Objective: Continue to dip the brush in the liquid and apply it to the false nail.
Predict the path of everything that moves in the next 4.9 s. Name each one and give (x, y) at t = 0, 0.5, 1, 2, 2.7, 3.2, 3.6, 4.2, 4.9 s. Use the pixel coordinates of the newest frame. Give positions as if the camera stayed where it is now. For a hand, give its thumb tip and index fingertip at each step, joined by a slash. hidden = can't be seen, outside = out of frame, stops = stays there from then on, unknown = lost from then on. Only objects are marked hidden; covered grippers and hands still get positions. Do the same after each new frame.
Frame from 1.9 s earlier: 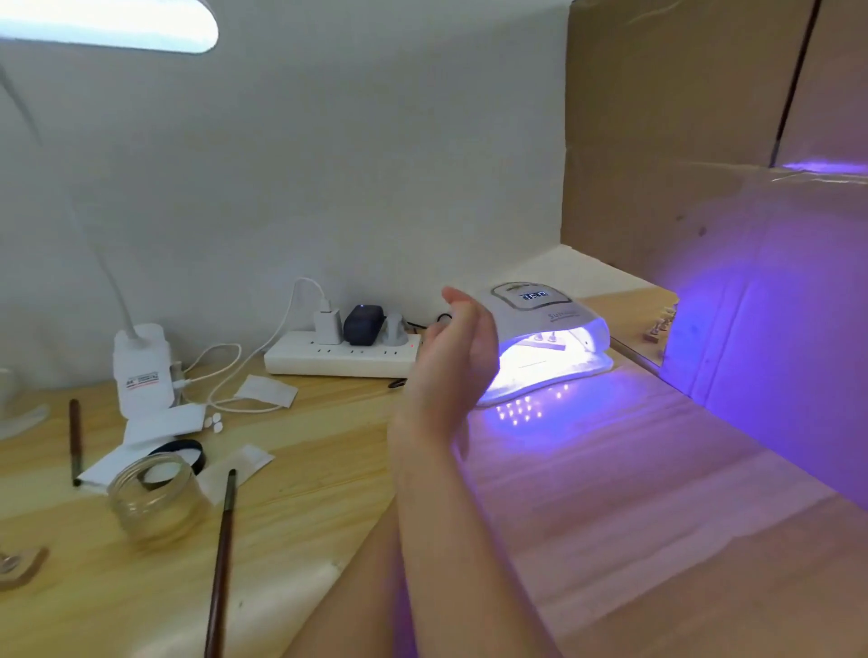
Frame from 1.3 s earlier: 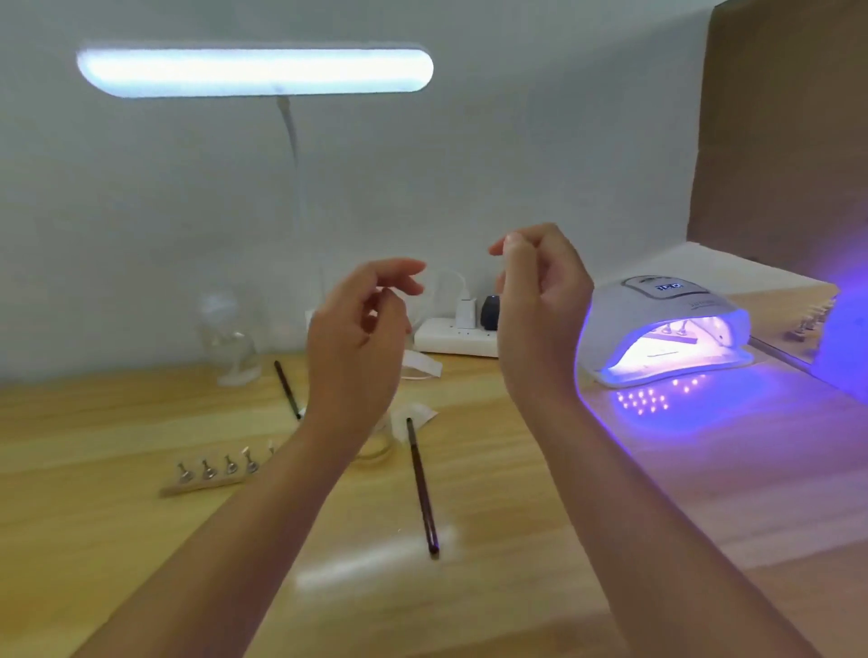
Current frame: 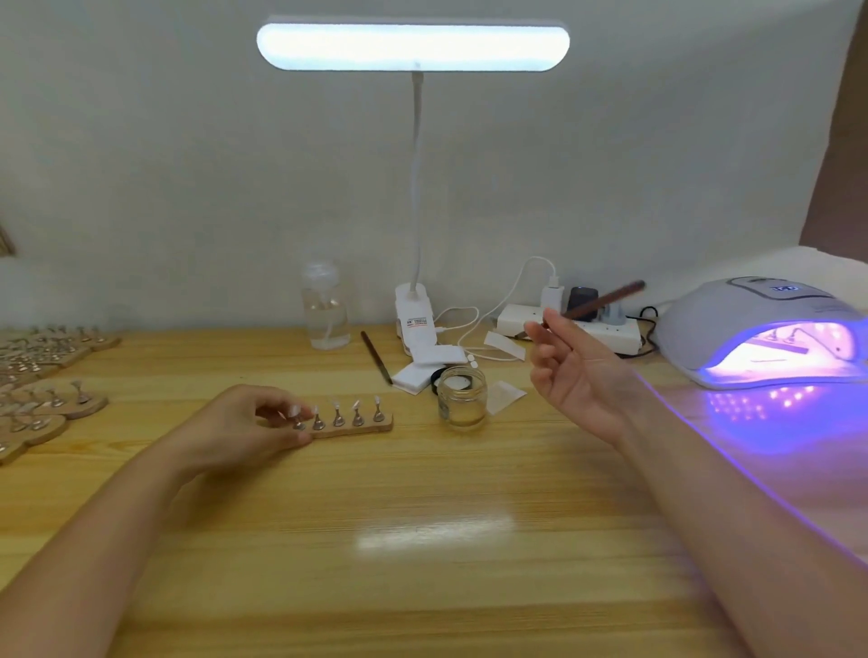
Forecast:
brown-handled nail brush: (583, 309) (578, 330) (527, 328) (537, 322) (550, 426) (528, 455) (536, 453) (521, 449) (540, 446)
wooden false nail stand strip: (339, 427) (466, 450) (474, 442) stops
false nail on metal holder: (319, 419) (441, 439) (449, 429) stops
left hand: (312, 437)/(310, 424) (437, 461)/(435, 441) (445, 447)/(438, 426) (440, 440)/(437, 428) (442, 438)/(441, 435) (436, 434)/(443, 426) stops
right hand: (541, 309)/(532, 320) (533, 287)/(528, 331) (466, 321)/(495, 341) (488, 310)/(517, 338) (481, 374)/(465, 397) (473, 403)/(455, 441) (483, 395)/(460, 434) (472, 396)/(451, 429) (484, 392)/(460, 434)

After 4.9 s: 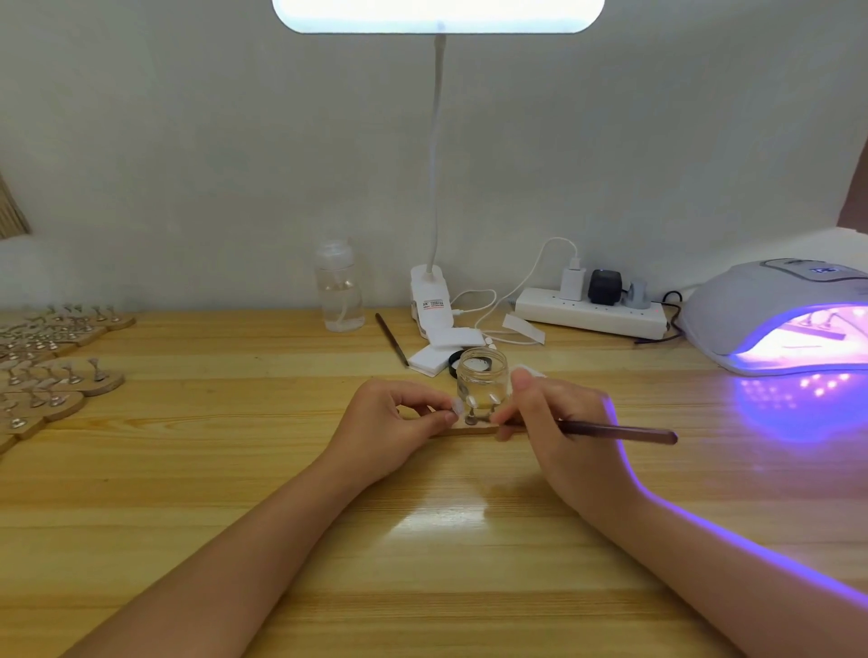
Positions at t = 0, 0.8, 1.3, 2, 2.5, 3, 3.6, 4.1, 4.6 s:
left hand: (458, 415)/(471, 409) (463, 409)/(459, 409) (458, 410)/(456, 405) (459, 406)/(458, 400) (457, 405)/(458, 398) (456, 410)/(464, 402) (457, 408)/(462, 400) (457, 411)/(466, 402) (456, 413)/(468, 405)
right hand: (513, 370)/(486, 414) (505, 365)/(480, 400) (498, 369)/(476, 420) (505, 362)/(480, 405) (502, 374)/(477, 420) (503, 366)/(477, 410) (493, 364)/(479, 408) (491, 370)/(479, 412) (503, 372)/(480, 416)

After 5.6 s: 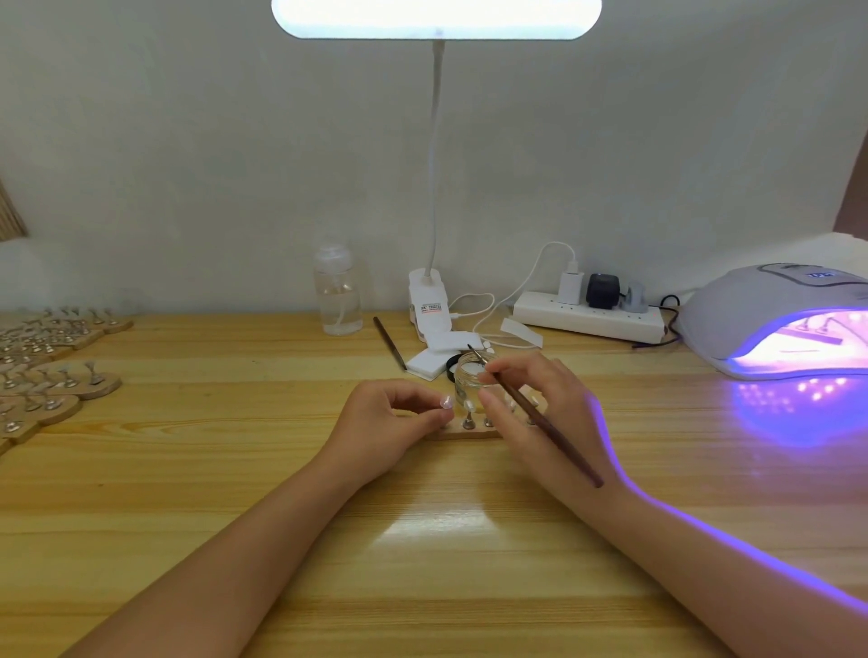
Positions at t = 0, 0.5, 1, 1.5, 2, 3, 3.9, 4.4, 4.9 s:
brown-handled nail brush: (534, 415) (535, 413) (556, 407) (587, 331) (514, 313) (581, 295) (578, 411) (572, 407) (567, 403)
false nail on metal holder: (468, 415) (469, 416) (471, 413) (473, 411) (449, 380) (459, 387) stops
left hand: (456, 412)/(456, 407) (466, 424)/(457, 406) (483, 418)/(476, 413) (478, 413)/(477, 410) (456, 382)/(453, 376) (458, 388)/(466, 381) (461, 391)/(470, 372) stops
right hand: (476, 393)/(478, 368) (484, 381)/(488, 360) (493, 366)/(500, 359) (526, 300)/(521, 338) (456, 331)/(485, 347) (519, 281)/(540, 310) (533, 351)/(489, 402) (520, 346)/(488, 398) (511, 335)/(484, 392)

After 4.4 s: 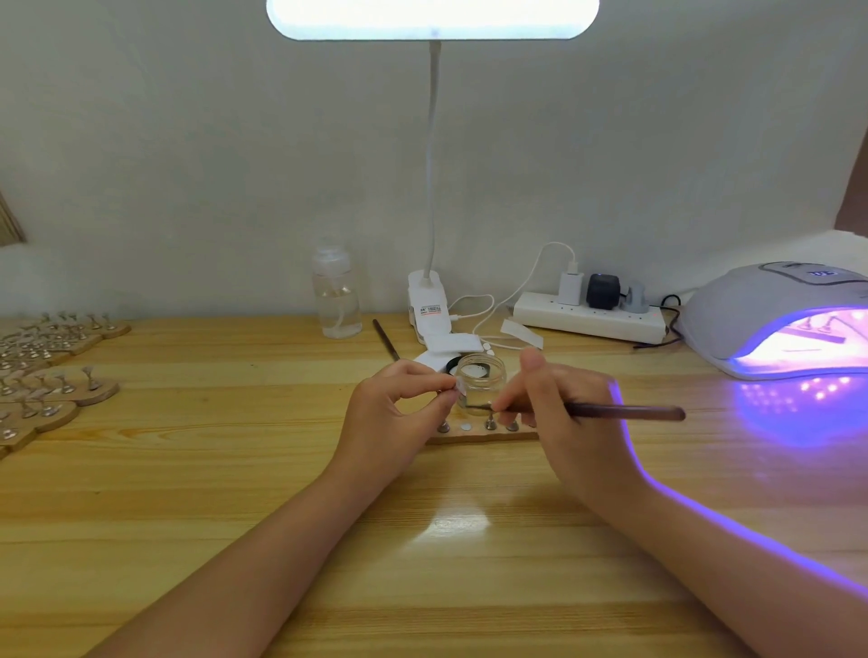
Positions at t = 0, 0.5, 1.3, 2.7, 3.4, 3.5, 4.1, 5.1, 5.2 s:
brown-handled nail brush: (574, 410) (568, 406) (586, 396) (566, 407) (573, 406) (570, 405) (564, 405) (578, 402) (568, 400)
right hand: (520, 349)/(488, 401) (510, 337)/(484, 395) (544, 334)/(501, 372) (505, 336)/(481, 385) (524, 345)/(483, 395) (526, 343)/(483, 387) (520, 346)/(478, 386) (530, 339)/(486, 384) (524, 339)/(482, 381)

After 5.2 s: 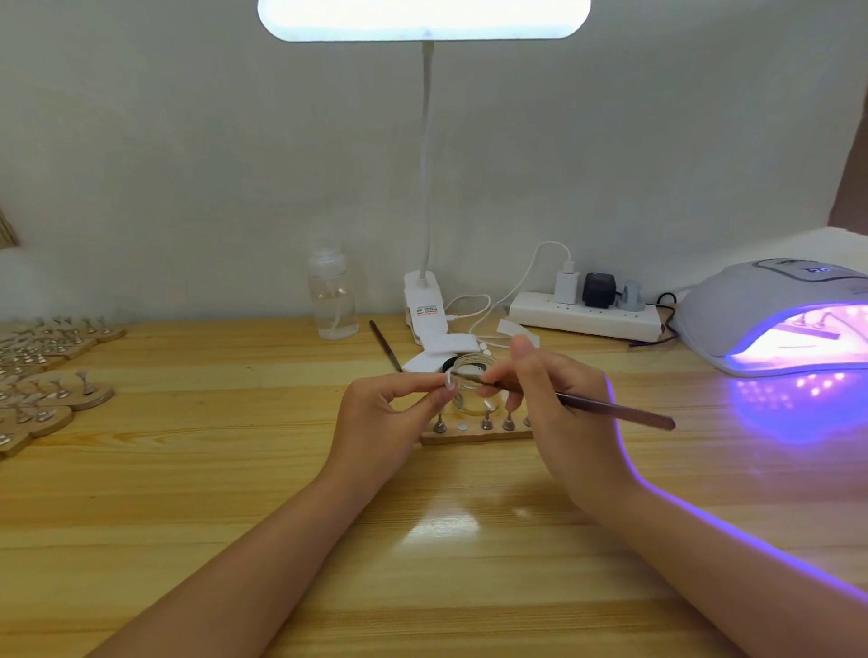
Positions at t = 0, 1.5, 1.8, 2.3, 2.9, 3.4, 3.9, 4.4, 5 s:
brown-handled nail brush: (563, 399) (572, 393) (573, 390) (588, 395) (555, 427) (547, 421) (562, 426) stops
left hand: (457, 391)/(457, 370) (460, 397)/(463, 388) (458, 398)/(463, 387) (454, 388)/(458, 382) stops
right hand: (519, 338)/(477, 381) (537, 329)/(485, 395) (537, 327)/(483, 388) (570, 321)/(497, 378) (507, 366)/(469, 409) (506, 363)/(470, 397) (515, 362)/(476, 410) (511, 364)/(473, 416) (522, 359)/(475, 406)

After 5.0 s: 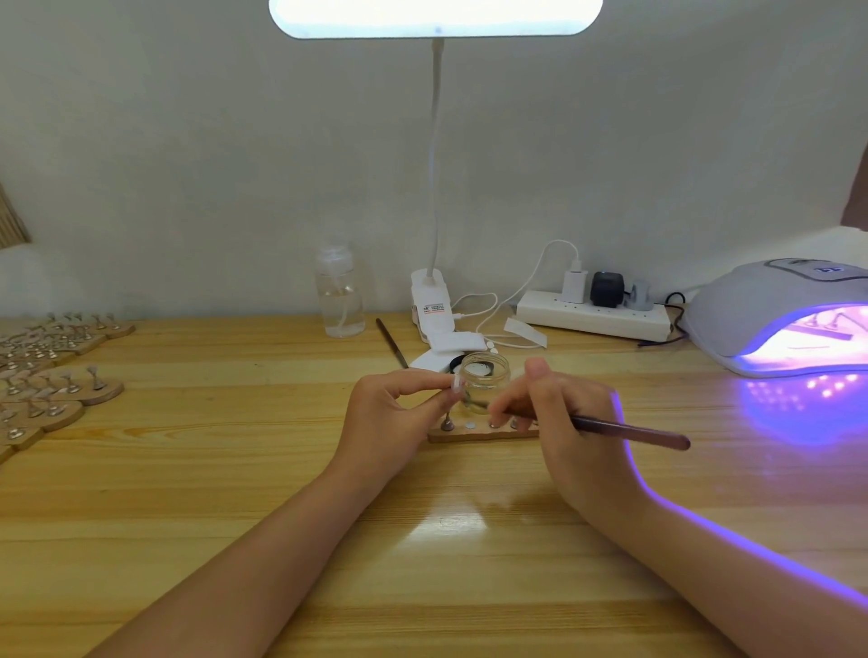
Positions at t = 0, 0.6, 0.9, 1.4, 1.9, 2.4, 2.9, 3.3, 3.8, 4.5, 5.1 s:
brown-handled nail brush: (576, 422) (573, 415) (567, 413) (583, 416) (578, 414) (568, 411) (602, 400) (613, 394) (607, 397) (555, 426) (563, 431)
false nail on metal holder: (460, 389) (461, 388) (464, 389) (463, 389) (459, 387) (458, 387) (463, 388) (470, 407) (474, 414) stops
left hand: (464, 388)/(468, 375) (461, 391)/(469, 382) (462, 392)/(467, 375) (460, 392)/(469, 375) (466, 390)/(469, 378) (468, 390)/(468, 380) (473, 388)/(475, 386) (481, 402)/(473, 372) (489, 421)/(465, 384) (459, 423)/(458, 425) (457, 425)/(457, 424)
right hand: (532, 357)/(484, 404) (521, 351)/(484, 395) (522, 352)/(483, 389) (538, 349)/(490, 395) (531, 338)/(486, 400) (528, 349)/(481, 399) (576, 336)/(524, 376) (591, 335)/(534, 367) (580, 334)/(530, 372) (497, 373)/(477, 418) (510, 373)/(481, 428)

